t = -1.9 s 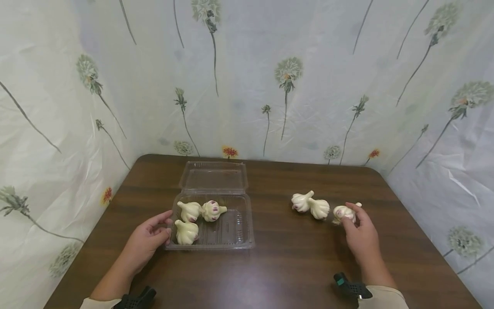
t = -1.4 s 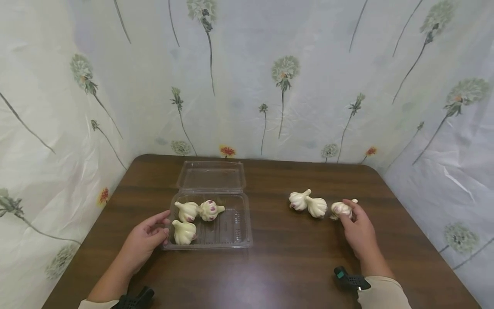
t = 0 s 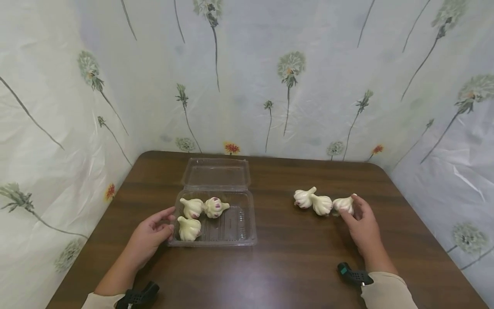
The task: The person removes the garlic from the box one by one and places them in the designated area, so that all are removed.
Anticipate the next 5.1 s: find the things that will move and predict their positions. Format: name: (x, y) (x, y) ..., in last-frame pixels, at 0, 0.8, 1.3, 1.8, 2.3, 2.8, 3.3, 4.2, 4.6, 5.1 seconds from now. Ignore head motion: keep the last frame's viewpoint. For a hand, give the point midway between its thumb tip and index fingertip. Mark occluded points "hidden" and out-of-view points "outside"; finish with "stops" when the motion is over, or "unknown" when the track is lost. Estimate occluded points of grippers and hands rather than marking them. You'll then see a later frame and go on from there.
right hand: (352, 198) (352, 196) (293, 210) (251, 219) (222, 220) (205, 221) (197, 222) (196, 226) (200, 226) (203, 220)

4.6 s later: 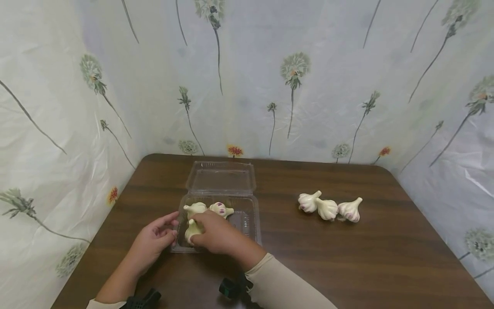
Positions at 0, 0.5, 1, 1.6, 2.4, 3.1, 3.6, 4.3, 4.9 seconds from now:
cream garlic bulb: (194, 232) (198, 228) (204, 225) (217, 222) (257, 214) (286, 221) (302, 225) (308, 225) (309, 225)
right hand: (203, 231) (206, 225) (210, 221) (223, 214) (264, 207) (291, 215) (305, 218) (312, 216) (313, 212)

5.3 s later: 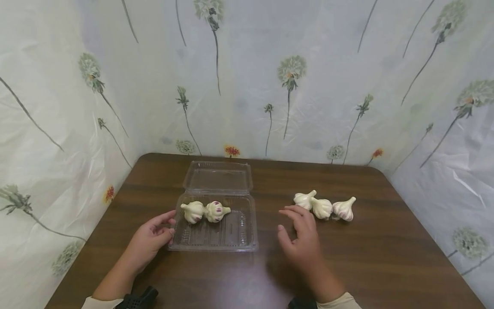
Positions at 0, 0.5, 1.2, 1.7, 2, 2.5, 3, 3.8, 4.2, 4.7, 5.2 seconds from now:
right hand: (290, 217) (260, 223) (238, 213) (230, 210) (228, 206) (224, 208) (223, 213) (224, 214) (224, 213) stops

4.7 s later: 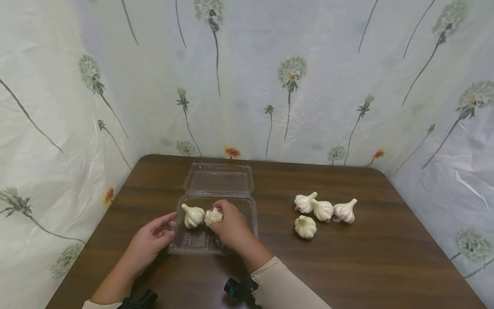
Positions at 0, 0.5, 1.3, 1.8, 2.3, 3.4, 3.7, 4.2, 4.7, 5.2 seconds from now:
garlic bulb with purple spots: (214, 217) (214, 214) (220, 207) (229, 210) (239, 210) (268, 216) (273, 218) (283, 224) (300, 229) (315, 228)
right hand: (224, 213) (224, 211) (229, 204) (237, 206) (246, 206) (276, 213) (281, 215) (290, 220) (306, 226) (321, 223)

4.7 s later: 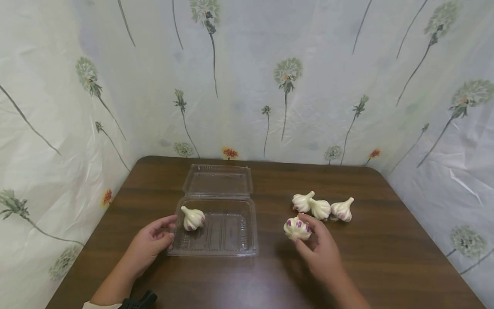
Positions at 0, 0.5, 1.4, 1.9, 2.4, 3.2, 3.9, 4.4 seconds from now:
garlic bulb with purple spots: (297, 228) (313, 227) (328, 229) (329, 230) stops
right hand: (304, 225) (318, 222) (334, 222) (334, 224) (332, 225) (331, 224) (333, 224) (344, 222)

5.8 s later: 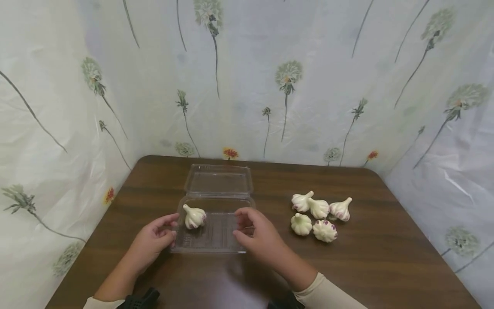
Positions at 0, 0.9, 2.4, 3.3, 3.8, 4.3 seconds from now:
ivory garlic bulb: (194, 217) (194, 217) (195, 225) (209, 213) (241, 213) (275, 215)
right hand: (245, 222) (212, 212) (203, 223) (215, 209) (247, 207) (281, 209)

